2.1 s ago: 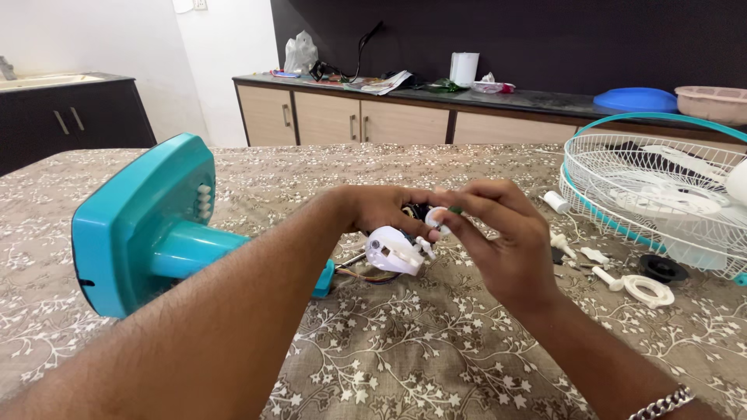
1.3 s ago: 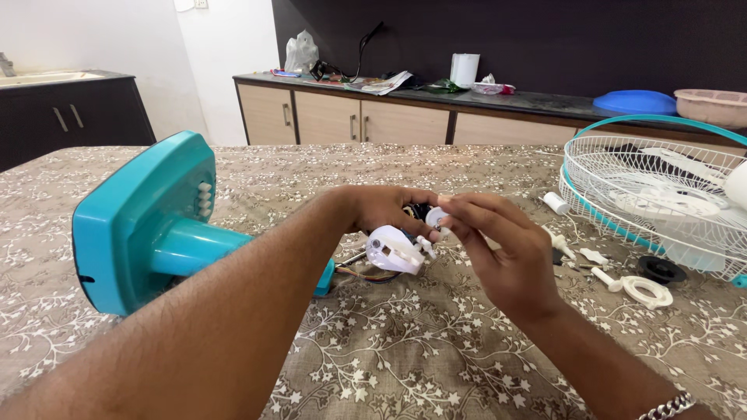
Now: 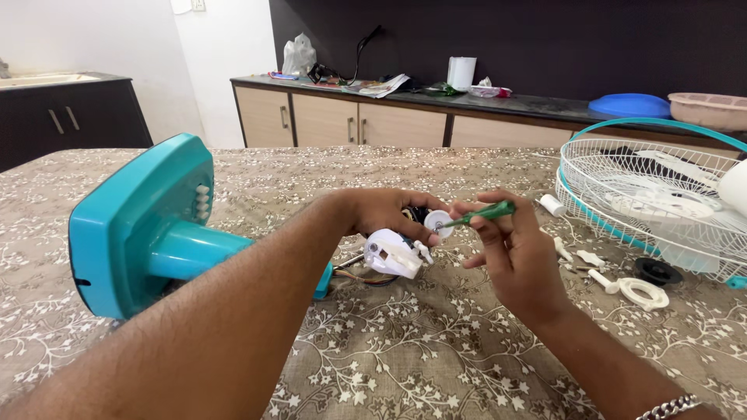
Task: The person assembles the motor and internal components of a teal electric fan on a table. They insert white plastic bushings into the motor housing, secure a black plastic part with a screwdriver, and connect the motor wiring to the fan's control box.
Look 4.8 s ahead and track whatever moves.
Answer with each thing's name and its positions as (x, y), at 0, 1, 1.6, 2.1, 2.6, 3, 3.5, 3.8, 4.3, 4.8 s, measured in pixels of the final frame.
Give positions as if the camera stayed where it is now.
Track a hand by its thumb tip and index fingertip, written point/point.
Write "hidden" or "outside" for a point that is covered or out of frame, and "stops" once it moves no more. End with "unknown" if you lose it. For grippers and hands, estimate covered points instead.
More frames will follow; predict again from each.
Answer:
fan motor with white bracket: (399, 230) (401, 232) (402, 235) (412, 265) (407, 259) stops
green screwdriver: (479, 215) hidden (505, 192) (555, 291) (566, 316) stops
left hand: (439, 244)/(445, 214) (430, 251)/(446, 226) (428, 253)/(453, 221) (420, 304)/(462, 273) (299, 182)/(284, 193) (233, 264)/(188, 300) (248, 229)/(237, 239) (233, 233)/(237, 243) (432, 302)/(386, 216) (408, 306)/(406, 231)
right hand: (481, 223)/(481, 199) (449, 236)/(434, 208) (476, 198)/(501, 167) (536, 298)/(545, 292) (466, 248)/(477, 226) (403, 234)/(398, 198) (397, 241)/(412, 222) (390, 230)/(412, 220) (450, 218)/(425, 231) (439, 247)/(432, 249)

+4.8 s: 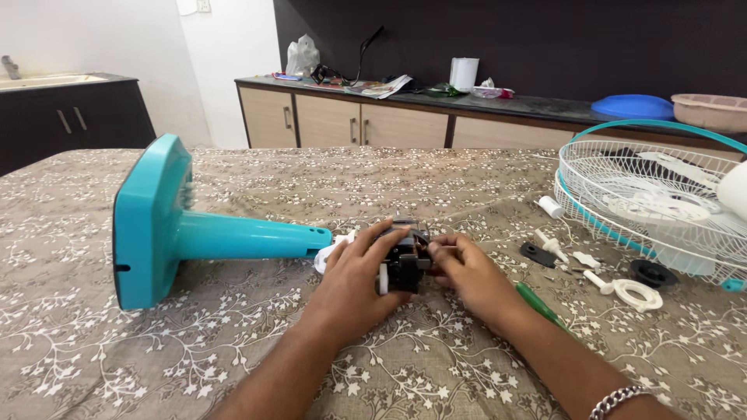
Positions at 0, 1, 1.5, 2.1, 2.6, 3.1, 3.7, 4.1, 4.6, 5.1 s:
teal fan base with neck: (181, 230) (180, 229) (156, 233) stops
black plastic gearbox cover: (538, 254) (538, 254) (538, 254) (538, 254) (538, 254) (538, 254) (536, 251) (533, 249) (402, 240) (388, 271)
left hand: (406, 301)/(404, 230) (257, 228)/(220, 284) (233, 224)/(233, 236) (395, 283)/(366, 225) (388, 285)/(381, 222) (397, 295)/(392, 235) (357, 288)/(362, 215) (346, 256)/(353, 224) (355, 236)/(359, 220) (378, 287)/(372, 271)
right hand: (436, 245)/(430, 248) (393, 242)/(386, 211) (404, 237)/(422, 225) (407, 259)/(442, 215) (423, 267)/(433, 234) (448, 254)/(452, 266) (528, 249)/(526, 236) (514, 237)/(517, 233) (427, 234)/(424, 228) (410, 270)/(409, 262)

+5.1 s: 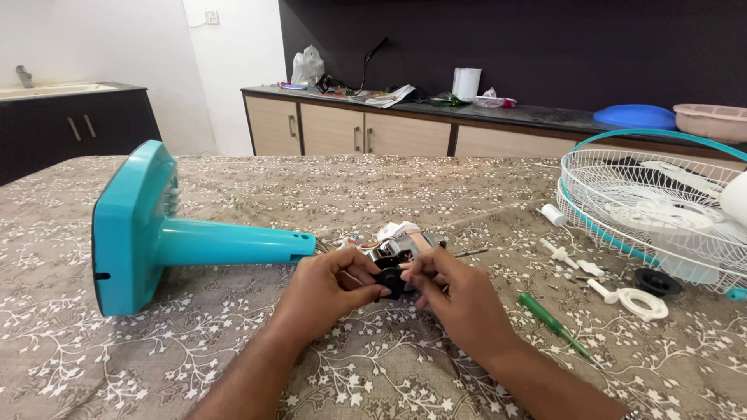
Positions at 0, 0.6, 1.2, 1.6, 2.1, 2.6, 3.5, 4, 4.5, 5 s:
black plastic gearbox cover: (391, 278) (384, 269) (380, 267) (388, 272) (518, 213) (518, 261) stops
white plastic gear shaft: (560, 254) (560, 254) (560, 254) (560, 254) hidden hidden (408, 254) (403, 264) (405, 268) (414, 272)
left hand: (380, 293)/(375, 277) (377, 288)/(382, 254) (374, 285)/(380, 249) (369, 287)/(368, 243) (339, 230)/(341, 237) (363, 247)/(363, 254) (390, 249)/(397, 241) (398, 274)/(403, 254) (401, 283)/(403, 257) (416, 284)/(409, 267)
right hand: (413, 277)/(412, 269) (395, 300)/(390, 275) (394, 299)/(392, 276) (398, 288)/(410, 247) (520, 206)/(523, 204) (540, 247)/(557, 232) (425, 265)/(415, 246) (429, 270)/(416, 260) (428, 274)/(419, 269) (434, 267)/(426, 300)

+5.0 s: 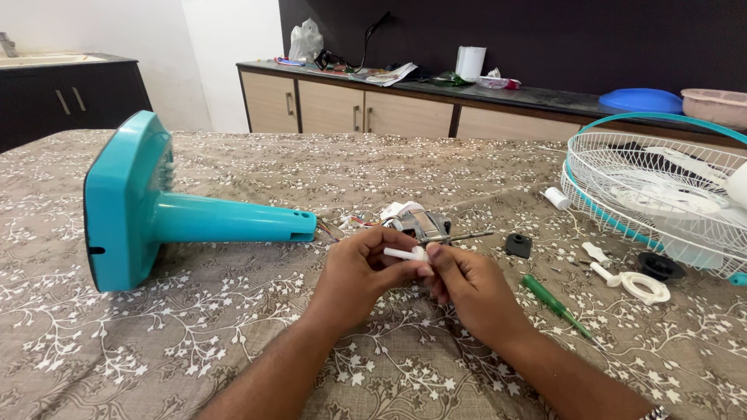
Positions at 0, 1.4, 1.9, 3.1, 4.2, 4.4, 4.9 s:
white plastic gear shaft: (417, 254) (468, 204) (459, 206) (413, 251) (403, 252) (400, 252) (396, 249)
left hand: (418, 266)/(412, 250) (392, 254)/(383, 229) (403, 243)/(383, 222) (390, 261)/(373, 225) (389, 267)/(374, 225) stops
right hand: (437, 250)/(428, 283) (482, 225)/(481, 221) (473, 228)/(472, 223) (426, 270)/(427, 266) (409, 272)/(409, 269) (407, 271)/(408, 268) (406, 268)/(403, 264)

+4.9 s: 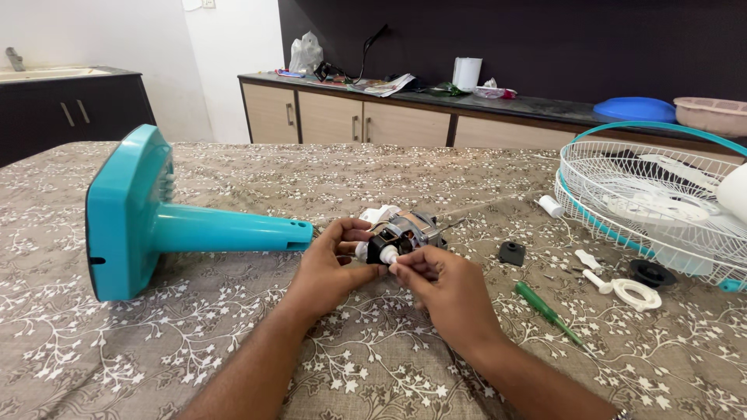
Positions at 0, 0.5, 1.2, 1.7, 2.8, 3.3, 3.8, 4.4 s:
white plastic gear shaft: (389, 254) (384, 250) (385, 251) (385, 250) (389, 248) (381, 242) (379, 241) hidden
left hand: (380, 273)/(369, 229) (377, 271)/(362, 225) (378, 270)/(357, 223) (376, 272)/(353, 231) (382, 270)/(371, 243) (363, 263)/(365, 241) (358, 256)/(362, 237) (358, 250)/(358, 232)
right hand: (400, 273)/(397, 269) (390, 268)/(394, 262) (384, 255)/(387, 279) (387, 256)/(394, 281) (394, 253)/(393, 276) (385, 248)/(391, 274) (378, 251)/(398, 256) (383, 245)/(393, 266)

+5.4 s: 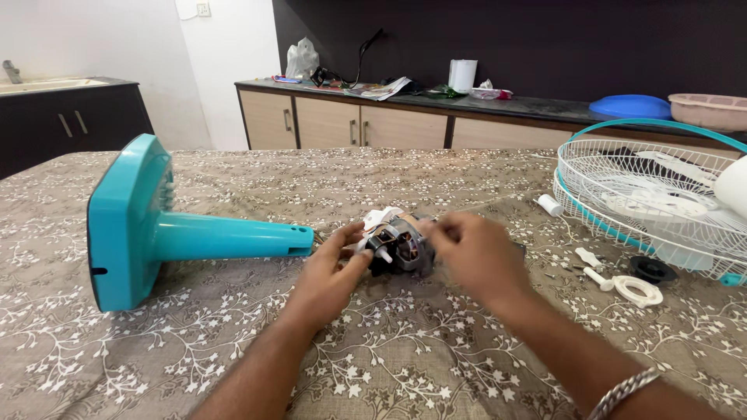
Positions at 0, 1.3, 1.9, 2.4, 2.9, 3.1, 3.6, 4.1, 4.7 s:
fan motor with white bracket: (403, 244) (407, 252) (404, 232) (405, 228) (399, 224) (400, 228) (403, 236) stops
black plastic gearbox cover: (521, 250) (397, 233) (385, 254) (379, 250) (370, 242) (372, 247) (375, 241) (380, 241) (382, 238)
left hand: (373, 249)/(364, 222) (380, 258)/(365, 219) (373, 268)/(375, 249) (368, 261)/(363, 238) (378, 263)/(372, 221) (374, 261)/(370, 229) (383, 259)/(364, 219) (390, 261)/(373, 230) (392, 253)/(374, 232)
right hand: (426, 230)/(434, 242) (417, 224)/(406, 216) (396, 259)/(393, 240) (398, 268)/(394, 249) (385, 275)/(380, 243) (399, 272)/(393, 248) (555, 250)/(560, 250) (542, 274)/(555, 280) (525, 242)/(529, 245)

